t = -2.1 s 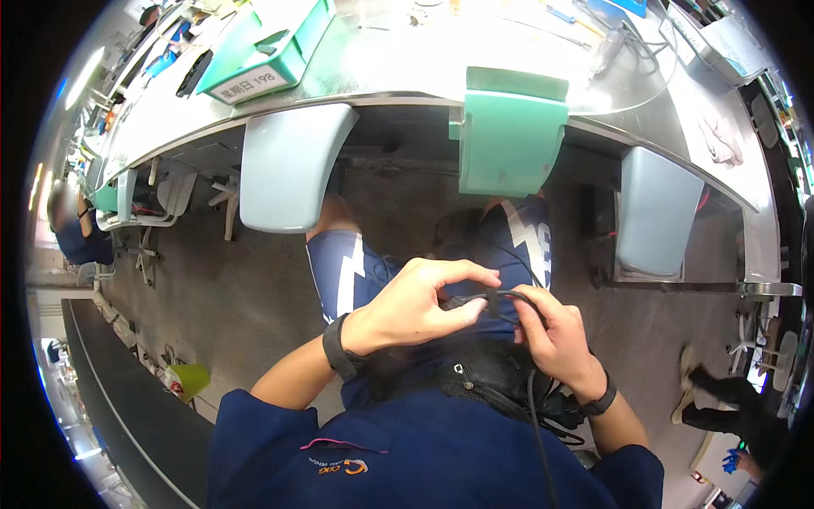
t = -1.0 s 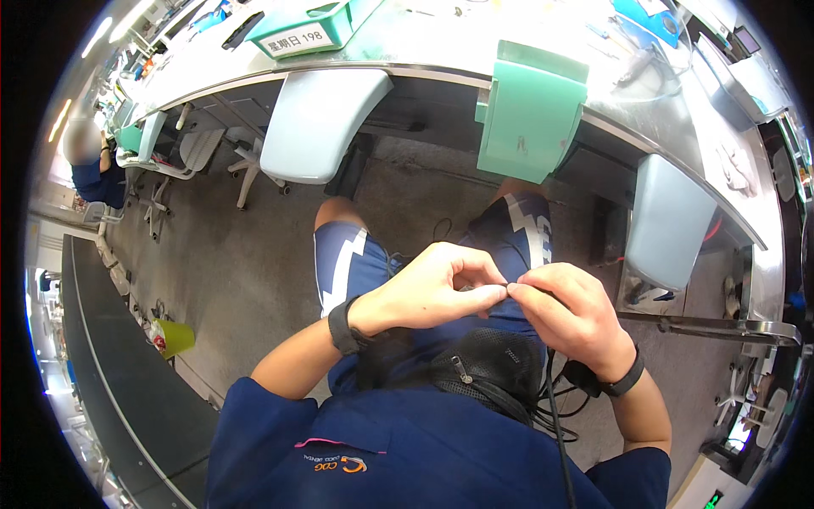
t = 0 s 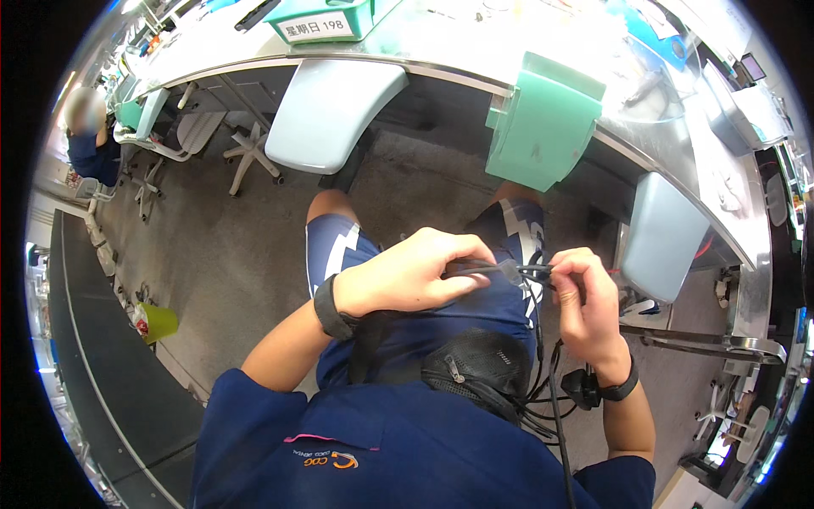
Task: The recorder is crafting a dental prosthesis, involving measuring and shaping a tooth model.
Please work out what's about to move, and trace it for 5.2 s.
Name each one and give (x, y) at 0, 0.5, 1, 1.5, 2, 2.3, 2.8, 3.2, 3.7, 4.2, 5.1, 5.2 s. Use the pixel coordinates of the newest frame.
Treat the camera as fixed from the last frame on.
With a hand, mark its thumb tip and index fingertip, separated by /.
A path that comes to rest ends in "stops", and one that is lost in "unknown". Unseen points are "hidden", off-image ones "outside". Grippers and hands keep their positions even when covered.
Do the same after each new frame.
black cable bundle with strap: (511, 270) (563, 225) (632, 240) (636, 244) (597, 282) (577, 285) (509, 193) (539, 241) (579, 260) (584, 281) (557, 269) (549, 277)
left hand: (482, 287)/(494, 264) (447, 237)/(437, 233) (437, 253)/(424, 204) (475, 222)/(474, 195) (456, 231)/(450, 227) (444, 237)/(437, 218) (424, 261)/(426, 233) (435, 311)/(444, 278) (474, 325)/(493, 312) (501, 287)/(502, 277) (512, 305)/(496, 334) (507, 310)/(483, 323)
right hand: (554, 277)/(557, 272) (702, 298)/(700, 287) (745, 320)/(743, 297) (756, 339)/(752, 319) (741, 323)/(738, 313) (736, 337)/(735, 325) (689, 357)/(696, 356) (670, 333)/(685, 321) (500, 337)/(511, 324) (507, 348)/(514, 340) (525, 304)/(527, 297) (530, 305)/(535, 306)

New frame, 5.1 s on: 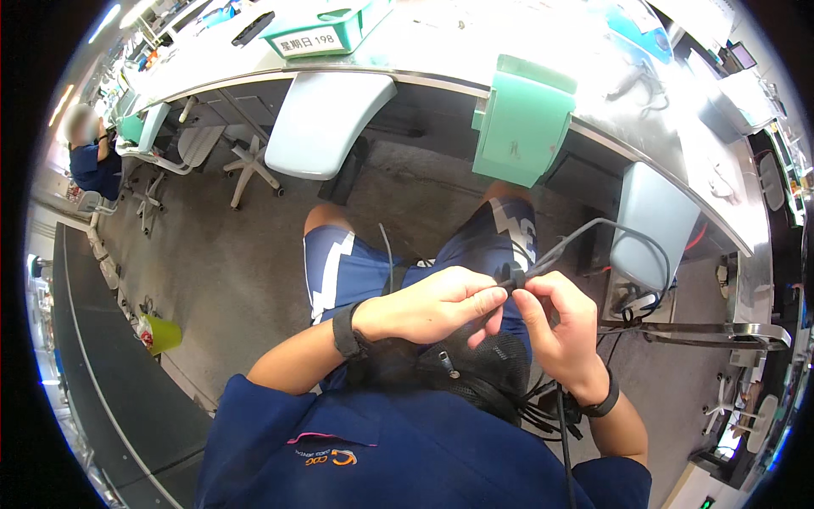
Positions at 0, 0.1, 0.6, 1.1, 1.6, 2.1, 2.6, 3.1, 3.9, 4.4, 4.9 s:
black cable bundle with strap: (547, 261) (540, 269) (530, 286) (532, 283) (532, 246) (634, 330) (604, 362) (615, 367) (584, 346) (586, 356) (461, 304)
left hand: (505, 297)/(492, 327) (501, 303)/(479, 318) (475, 301)/(466, 286) (510, 301)/(517, 278) (466, 262)/(471, 255) (448, 228)/(457, 196) (464, 264)/(456, 246) (531, 220)/(523, 231) (439, 202)/(434, 205) (559, 273)/(560, 264) (423, 216)/(418, 211)
right hand: (517, 296)/(520, 289) (522, 297)/(528, 298) (583, 282)/(595, 313) (552, 308)/(551, 322) (581, 290)/(597, 271) (694, 344)/(692, 345) (723, 377)/(713, 372) (714, 373)/(703, 368) (661, 354)/(649, 352) (708, 428)/(703, 426) (554, 407)/(538, 409)

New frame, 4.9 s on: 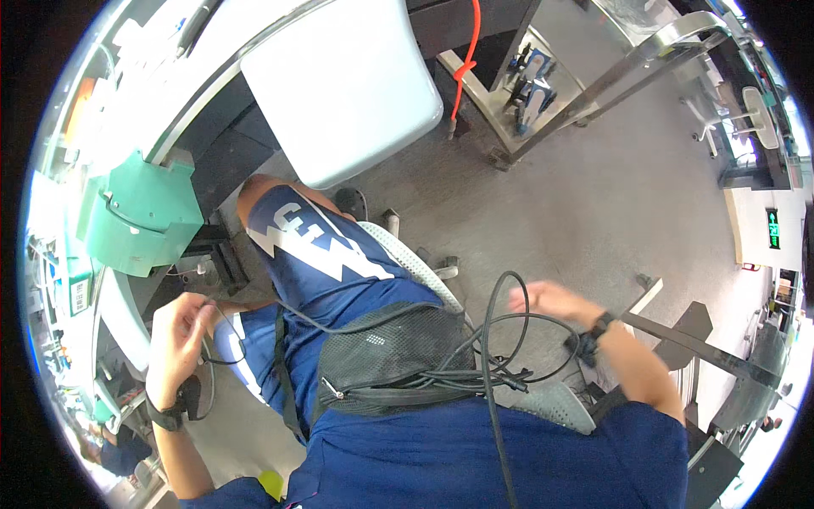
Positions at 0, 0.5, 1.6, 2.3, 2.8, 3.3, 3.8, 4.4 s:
black cable bundle with strap: (312, 322) (442, 281) (505, 286) (432, 246) (501, 251) (612, 250) (633, 201) (319, 278)
left hand: (208, 311)/(206, 308) (317, 278)/(326, 256) (330, 243)/(331, 219) (250, 296)/(256, 278) (325, 307)/(326, 232) (450, 273)/(454, 197) (473, 225)/(452, 244) (162, 383)/(160, 387)
right hand: (515, 295)/(509, 302) (508, 282)/(508, 291) (717, 168)/(715, 156) (716, 173)/(704, 172) (739, 166)/(725, 163) unknown

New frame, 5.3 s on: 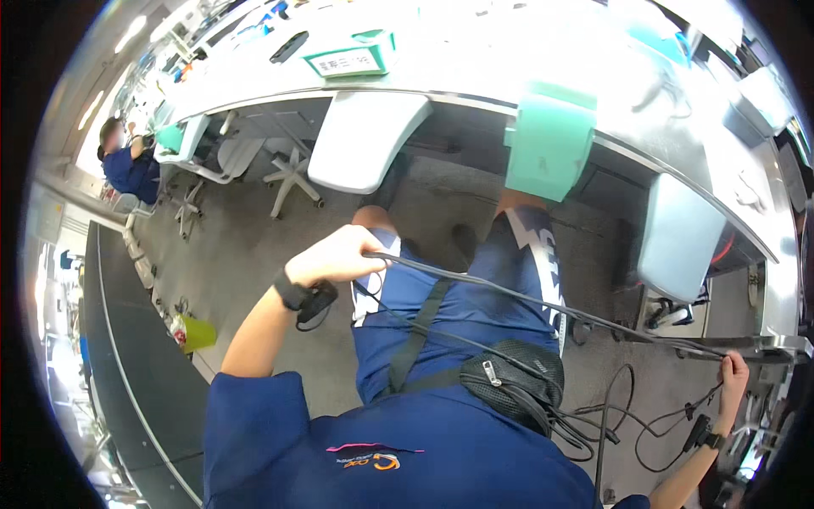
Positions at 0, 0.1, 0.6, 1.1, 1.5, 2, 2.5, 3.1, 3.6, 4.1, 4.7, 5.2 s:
black cable bundle with strap: (547, 305) (538, 301) (548, 279) (531, 284) (474, 260) (455, 242) (471, 229) (518, 236) (525, 246) (532, 252) (528, 269) (534, 259)
left hand: (384, 265)/(366, 264) (383, 280)/(370, 285) (413, 258)/(384, 268) (395, 234)/(374, 245) (388, 240)/(367, 252) (386, 229)/(379, 248) (431, 223)/(418, 238) (510, 242)/(501, 241) (503, 275)/(507, 259) (523, 266)/(528, 254) (495, 294)/(507, 277) (515, 279)/(505, 264)
right hand: (726, 356)/(724, 357) (725, 345)/(722, 347) (732, 341)/(730, 336) (650, 343)/(649, 336) (546, 294)/(541, 267) (539, 283)/(548, 274) (528, 290)/(529, 276) (527, 281)/(525, 271) (533, 272)/(529, 268) (551, 276)/(547, 264) (545, 298)/(536, 289) (558, 269)/(558, 251)

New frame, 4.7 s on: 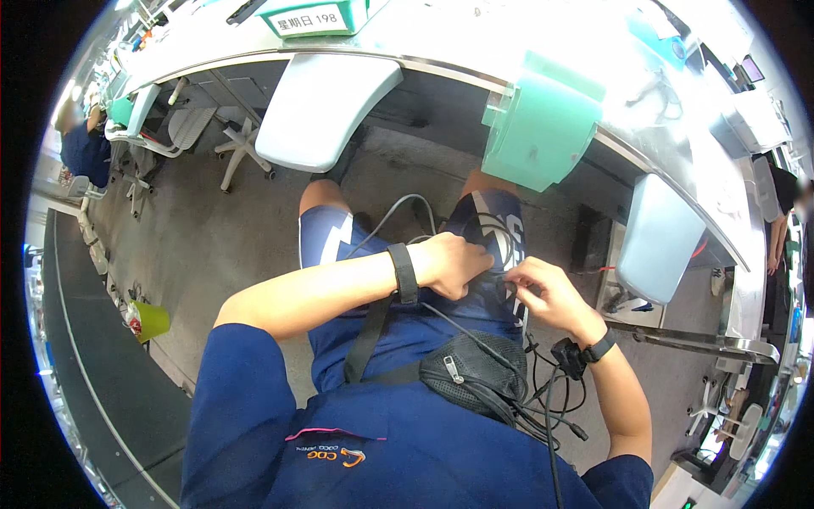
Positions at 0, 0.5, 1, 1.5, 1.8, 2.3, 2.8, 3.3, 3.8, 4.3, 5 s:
black cable bundle with strap: (501, 258) (511, 250) (522, 252) (513, 263) (519, 259) (512, 227) (525, 223) (522, 226) (527, 254) (537, 278) (543, 289)
left hand: (464, 282)/(477, 264) (488, 269)/(478, 252) (493, 276)/(489, 264) (500, 295)/(495, 274) (506, 271)/(519, 249) (508, 231)/(511, 228) (515, 216)/(500, 234) (523, 239)/(527, 224) (519, 262)/(527, 236) (518, 284)/(533, 266) (516, 305)/(522, 291)
right hand: (519, 291)/(510, 280) (537, 264)/(539, 245) (536, 245)/(530, 239) (517, 255)/(515, 257) (533, 242)/(517, 261) (558, 247)/(554, 220) (527, 259)/(516, 238) (526, 259)/(525, 244) (530, 277)/(541, 266) (544, 281)/(550, 268) (549, 289)/(547, 286)

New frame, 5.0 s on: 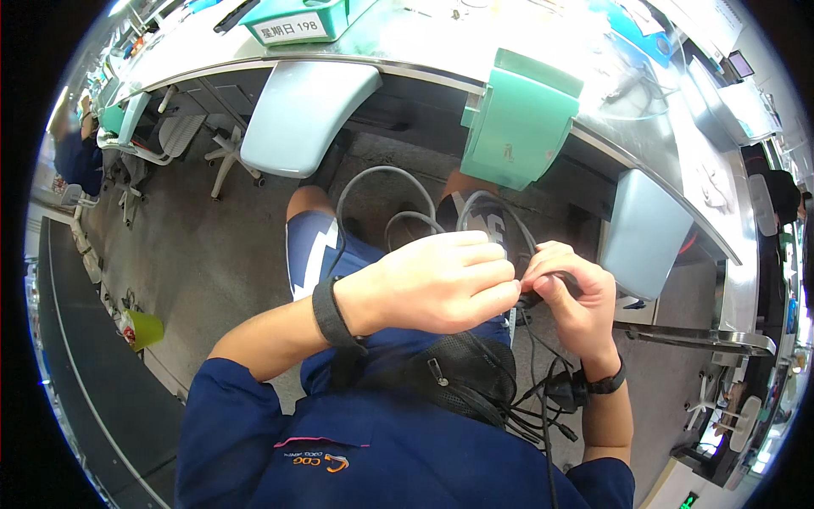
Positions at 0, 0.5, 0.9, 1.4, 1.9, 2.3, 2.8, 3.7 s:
black cable bundle with strap: (524, 286) (513, 282) (510, 262) (515, 256) (510, 255) (499, 251) (457, 196) (364, 218)
left hand: (497, 303)/(503, 289) (488, 295)/(497, 280) (481, 261)/(501, 246) (499, 264)/(501, 260) (495, 270)/(500, 257) (486, 272)/(483, 253) (343, 193)/(342, 193) (179, 230)/(194, 233)
right hand: (530, 286)/(528, 284) (516, 277)/(519, 272) (519, 285)/(518, 254) (507, 276)/(511, 241) (514, 268)/(512, 251) (511, 275)/(516, 238) (661, 317)/(649, 322) (523, 291)/(518, 289)

